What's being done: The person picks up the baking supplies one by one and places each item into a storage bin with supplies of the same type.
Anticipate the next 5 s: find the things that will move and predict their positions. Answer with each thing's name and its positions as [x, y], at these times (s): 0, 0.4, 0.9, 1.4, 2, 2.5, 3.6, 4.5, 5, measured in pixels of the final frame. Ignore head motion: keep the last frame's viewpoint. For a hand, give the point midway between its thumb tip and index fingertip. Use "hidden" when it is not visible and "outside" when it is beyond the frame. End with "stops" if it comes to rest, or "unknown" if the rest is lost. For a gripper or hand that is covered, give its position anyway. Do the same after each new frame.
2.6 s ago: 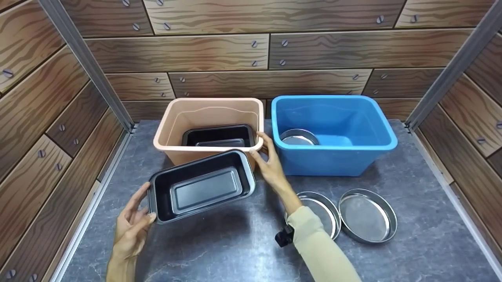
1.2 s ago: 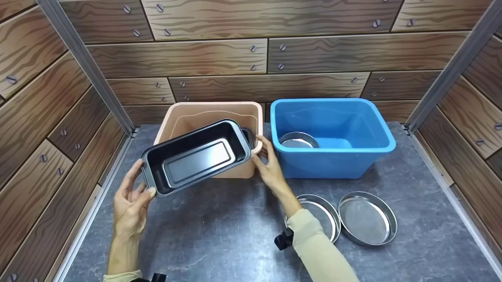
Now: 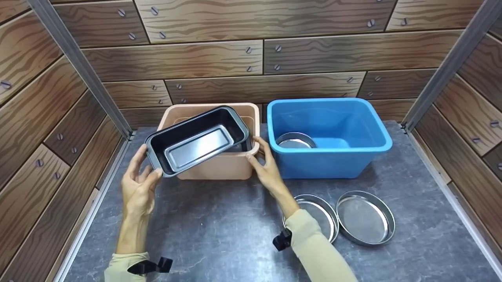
black rectangular loaf pan: [197, 142] [198, 135] [196, 129] [198, 126] [200, 124] [204, 129] [207, 139] stops
left hand: [164, 162] [166, 154] [167, 149] [170, 143] [175, 142] [178, 140] [188, 138] stops

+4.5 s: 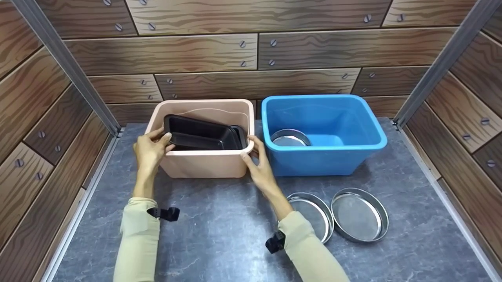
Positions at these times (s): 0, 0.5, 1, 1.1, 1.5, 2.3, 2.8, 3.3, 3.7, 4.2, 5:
left hand: [178, 135] [177, 138] [179, 139] [179, 139] [179, 138] [216, 146] [259, 157] [272, 156] [276, 154] [281, 150] [284, 146]
right hand: [253, 149] [253, 149] [254, 149] [254, 149] [255, 149] [271, 162] [282, 174] [300, 180] [321, 183] [355, 190] [392, 209]

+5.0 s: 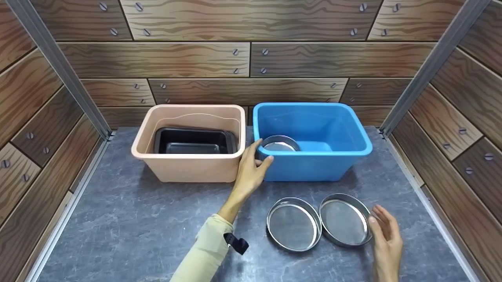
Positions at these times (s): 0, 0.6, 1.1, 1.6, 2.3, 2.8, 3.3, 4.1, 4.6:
round steel flour sieve: [346, 220] [346, 220] [346, 220] [346, 220] [346, 220] [350, 220] [353, 217] [350, 206] [344, 198]
right hand: [377, 213] [379, 221] [371, 223] [367, 225] [368, 225] [374, 226] [373, 228] [370, 220] [365, 214]

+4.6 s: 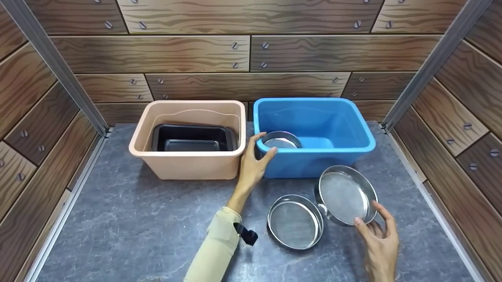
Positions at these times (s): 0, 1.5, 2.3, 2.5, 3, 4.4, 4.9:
round steel flour sieve: [347, 196] [328, 147] [312, 125] [305, 121] [301, 118] [282, 140] [282, 140]
right hand: [368, 212] [351, 164] [333, 139] [326, 135] [320, 131] [312, 136] [312, 136]

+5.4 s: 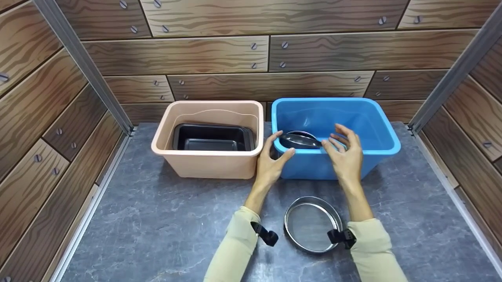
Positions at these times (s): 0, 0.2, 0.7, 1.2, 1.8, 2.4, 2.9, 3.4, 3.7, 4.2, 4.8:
right hand: [334, 137] [334, 138] [335, 140] [336, 146] [342, 155] [347, 167] [352, 182] [355, 194] [356, 199] [359, 209] [357, 216]

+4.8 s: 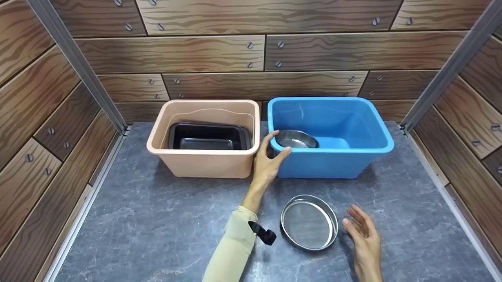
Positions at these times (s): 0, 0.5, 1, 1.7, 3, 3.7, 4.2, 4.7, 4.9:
round steel flour sieve: [309, 222] [309, 222] [309, 222] [312, 220] [317, 210] [319, 207] [322, 204] [325, 200] [328, 195]
right hand: [352, 214] [340, 219] [334, 220] [335, 216] [337, 216] [338, 217] [342, 217] [347, 213] [351, 209]

